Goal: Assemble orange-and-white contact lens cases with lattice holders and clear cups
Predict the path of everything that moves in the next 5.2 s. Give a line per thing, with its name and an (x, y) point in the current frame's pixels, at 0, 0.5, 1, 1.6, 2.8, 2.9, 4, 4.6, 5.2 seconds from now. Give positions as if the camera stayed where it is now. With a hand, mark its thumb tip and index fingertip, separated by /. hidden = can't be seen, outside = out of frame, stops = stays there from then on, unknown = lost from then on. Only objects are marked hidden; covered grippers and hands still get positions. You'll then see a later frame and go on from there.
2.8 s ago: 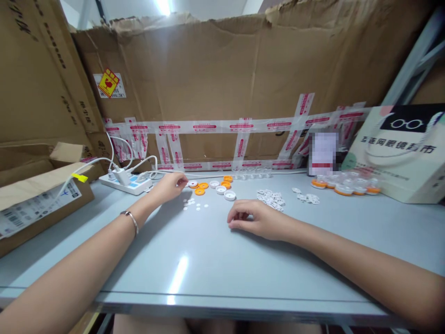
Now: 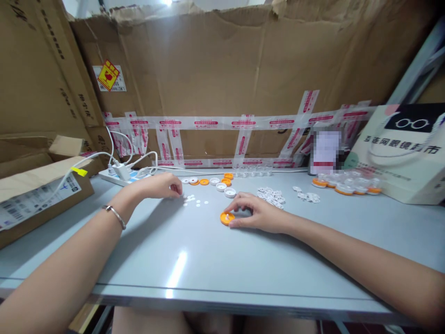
left hand: (178, 195)/(180, 197) (163, 192)/(167, 193) (156, 200)/(155, 200) (156, 198)/(156, 201) (155, 197)/(159, 200) (155, 196)/(159, 199) (180, 192)/(182, 194) (219, 209)/(222, 212) (222, 212)/(223, 216)
right hand: (228, 227)/(225, 216) (228, 220)/(223, 211) (228, 220)/(223, 211) (228, 221)/(222, 212) (228, 221)/(222, 211) (228, 221)/(223, 211) (227, 220)/(222, 212) (223, 217)/(219, 212) (224, 217)/(218, 212)

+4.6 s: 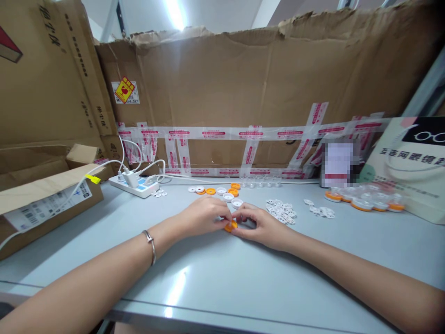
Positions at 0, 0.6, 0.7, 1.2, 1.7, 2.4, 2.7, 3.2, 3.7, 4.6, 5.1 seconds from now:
tiny white gear: hidden hidden hidden hidden hidden hidden hidden (194, 213) (229, 221) stops
left hand: (227, 221)/(230, 225) (229, 224)/(231, 228) (230, 225)/(232, 228) (225, 224)/(232, 225) (224, 226)/(233, 229) (222, 221)/(229, 225) (195, 202)/(196, 205) (193, 215)/(192, 215) (223, 221)/(227, 224) (190, 212)/(189, 203) (193, 212)/(193, 212)
right hand: (231, 230)/(227, 224) (232, 230)/(226, 224) (233, 229)/(226, 225) (234, 231)/(232, 224) (234, 231)/(231, 227) (233, 232)/(229, 233) (235, 230)/(231, 228) (234, 230)/(231, 217) (233, 230)/(229, 219) (234, 233)/(230, 217) (232, 232)/(229, 213)

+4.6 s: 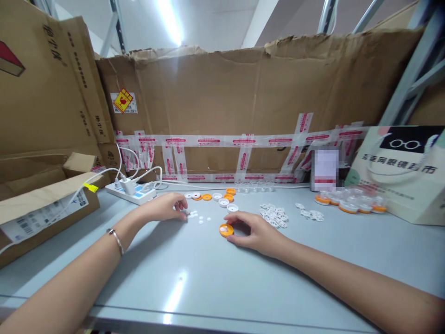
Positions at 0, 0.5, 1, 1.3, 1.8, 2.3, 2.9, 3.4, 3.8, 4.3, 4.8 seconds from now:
white round cap: (224, 202) (224, 202) (224, 202) (224, 202) (224, 202) (224, 202) (224, 202) (224, 202) (225, 202) (221, 214) (228, 223)
tiny white gear: hidden hidden (224, 212) (229, 218) (229, 227) (230, 230) (230, 230) (230, 230) (230, 230) (233, 230) hidden
left hand: (187, 219)/(186, 210) (189, 218)/(189, 218) (219, 217)/(224, 219) (228, 216)/(229, 217) (220, 234)/(228, 234) (219, 233)/(227, 235) (220, 232)/(227, 235) (215, 205)/(220, 201) (224, 205)/(226, 207) (219, 214)/(218, 211) (226, 229)/(232, 219)
right hand: (229, 238)/(225, 223) (227, 238)/(225, 219) (233, 217)/(228, 212) (231, 220)/(226, 221) (234, 227)/(230, 230) (235, 230)/(229, 235) (237, 234)/(229, 236) (232, 229)/(229, 217) (232, 241)/(225, 223) (231, 238)/(228, 229) (232, 240)/(227, 230)

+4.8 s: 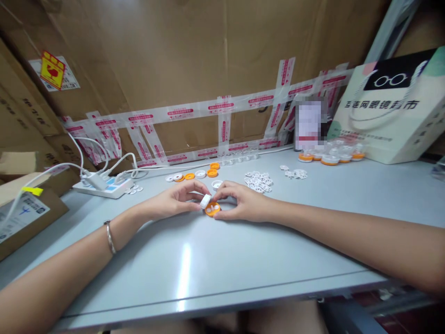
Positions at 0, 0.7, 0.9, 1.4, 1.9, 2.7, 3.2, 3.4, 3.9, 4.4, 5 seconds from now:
white round cap: (205, 201) (211, 208) (210, 208) (211, 207) (209, 199) hidden hidden hidden hidden hidden (192, 202)
left hand: (205, 207)/(211, 195) (205, 210)/(218, 207) (206, 211)/(220, 207) (203, 202)/(212, 194) (205, 205)/(203, 205) (210, 216)/(215, 215) (210, 217)/(214, 217) (209, 218)/(213, 218) (210, 220)/(215, 219) (209, 219)/(215, 219) (194, 214)/(198, 194)
right hand: (214, 217)/(210, 207) (214, 219)/(211, 208) (214, 219)/(211, 208) (214, 219)/(211, 208) (215, 219)/(211, 207) (217, 210)/(212, 214) (218, 214)/(220, 217) (217, 212)/(221, 216) (221, 213)/(218, 220) (224, 216)/(219, 221) (213, 226)/(217, 203)

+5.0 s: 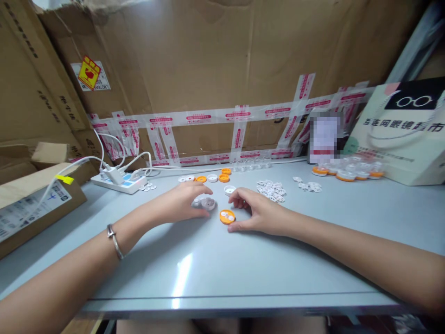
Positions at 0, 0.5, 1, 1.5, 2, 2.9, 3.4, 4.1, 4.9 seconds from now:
orange round lid: (227, 217) (227, 217) (226, 216) (226, 217) (226, 218) hidden hidden hidden (236, 189)
white round cap: (208, 203) (209, 202) (215, 201) (221, 209) (225, 212) (226, 214) (227, 213) (225, 211) (231, 189)
left hand: (208, 215)/(212, 197) (210, 208)/(211, 193) (215, 206)/(224, 198) (218, 217)/(228, 206) (224, 220)/(230, 210) (224, 221)/(228, 213) (226, 220)/(230, 217) (226, 219)/(228, 214) (227, 197)/(231, 195)
right hand: (228, 229)/(230, 206) (228, 225)/(224, 213) (227, 224)/(225, 213) (225, 227)/(225, 214) (226, 226)/(227, 215) (232, 225)/(226, 216) (231, 224)/(228, 216) (230, 221)/(227, 212) (237, 187)/(229, 187)

